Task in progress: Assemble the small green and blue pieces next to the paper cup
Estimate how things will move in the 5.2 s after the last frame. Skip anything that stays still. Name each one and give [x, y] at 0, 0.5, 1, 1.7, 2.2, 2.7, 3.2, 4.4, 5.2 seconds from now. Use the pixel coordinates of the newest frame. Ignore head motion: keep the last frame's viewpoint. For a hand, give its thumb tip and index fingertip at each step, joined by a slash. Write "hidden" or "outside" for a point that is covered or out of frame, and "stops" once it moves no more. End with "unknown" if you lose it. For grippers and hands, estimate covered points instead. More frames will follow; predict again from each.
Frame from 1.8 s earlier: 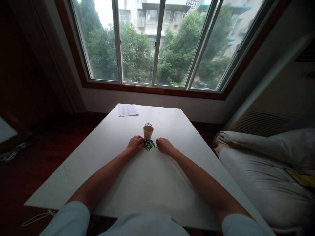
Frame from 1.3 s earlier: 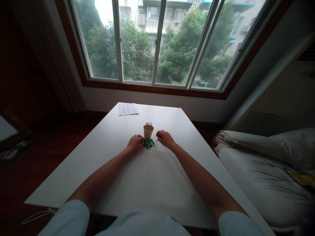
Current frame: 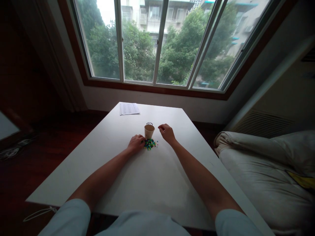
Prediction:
right hand: [161, 129]/[158, 129] [159, 144]/[156, 141] [158, 146]/[156, 144] [159, 143]/[156, 143] [158, 142]/[157, 144] [159, 142]/[157, 142] [158, 142]/[157, 144] [160, 137]/[157, 137] [154, 124]/[154, 123]

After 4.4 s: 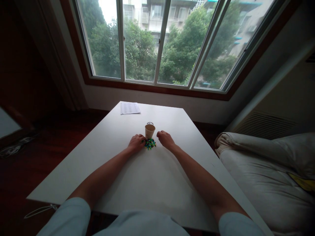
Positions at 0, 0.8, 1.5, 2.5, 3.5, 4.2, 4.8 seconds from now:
left hand: [145, 142]/[147, 140] [145, 142]/[147, 140] [145, 142]/[147, 140] [141, 139]/[144, 138] [139, 147]/[140, 145] [138, 142]/[140, 142] [137, 135]/[139, 136]
right hand: [161, 137]/[158, 137] [155, 124]/[155, 122] [159, 126]/[158, 124] [155, 144]/[154, 142] [157, 141]/[157, 140] [160, 134]/[158, 134] [155, 134]/[153, 127]

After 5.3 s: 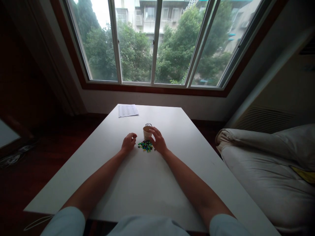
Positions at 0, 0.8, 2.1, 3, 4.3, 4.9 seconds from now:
left hand: [135, 138]/[137, 137] [143, 138]/[146, 130] [141, 143]/[142, 142] stops
right hand: [151, 137]/[149, 130] [157, 134]/[156, 133] [152, 148]/[154, 146] [153, 145]/[154, 144] [157, 137]/[154, 137] [157, 136]/[154, 135]

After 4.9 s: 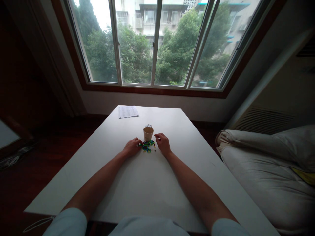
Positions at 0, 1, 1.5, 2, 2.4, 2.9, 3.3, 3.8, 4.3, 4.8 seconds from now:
right hand: [157, 137]/[154, 136] [154, 137]/[153, 131] [158, 137]/[157, 135] [157, 139]/[156, 136] [157, 139]/[156, 135] [156, 139]/[156, 135] [156, 139]/[156, 135] [156, 139]/[156, 135] [158, 137]/[155, 137] [150, 142]/[148, 142]

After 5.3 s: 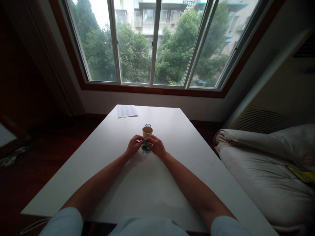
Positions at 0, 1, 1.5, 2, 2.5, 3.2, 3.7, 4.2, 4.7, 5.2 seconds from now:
right hand: [146, 142]/[146, 142] [150, 141]/[150, 142] [151, 139]/[151, 141] [148, 147]/[149, 143] [149, 144]/[149, 144] [150, 140]/[149, 141] [152, 139]/[149, 139] [152, 138]/[148, 134] [150, 139]/[148, 132] [152, 138]/[150, 133]

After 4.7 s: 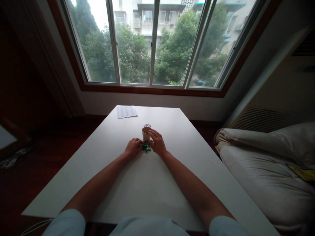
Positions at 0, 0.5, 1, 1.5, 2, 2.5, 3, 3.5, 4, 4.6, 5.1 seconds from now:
left hand: [142, 146]/[144, 145] [142, 146]/[144, 145] [140, 145]/[141, 144] [137, 143]/[137, 143] [138, 144]/[138, 143] [138, 144]/[139, 143] [138, 145]/[139, 143] [139, 145]/[140, 144] stops
right hand: [150, 140]/[147, 132] [152, 138]/[150, 133] [154, 136]/[152, 135] [156, 135]/[154, 134] [155, 135]/[153, 135] [156, 136]/[154, 135] [156, 137]/[154, 137] [155, 137]/[153, 134] [158, 139]/[156, 139] [153, 141]/[153, 141] [152, 144]/[152, 142]

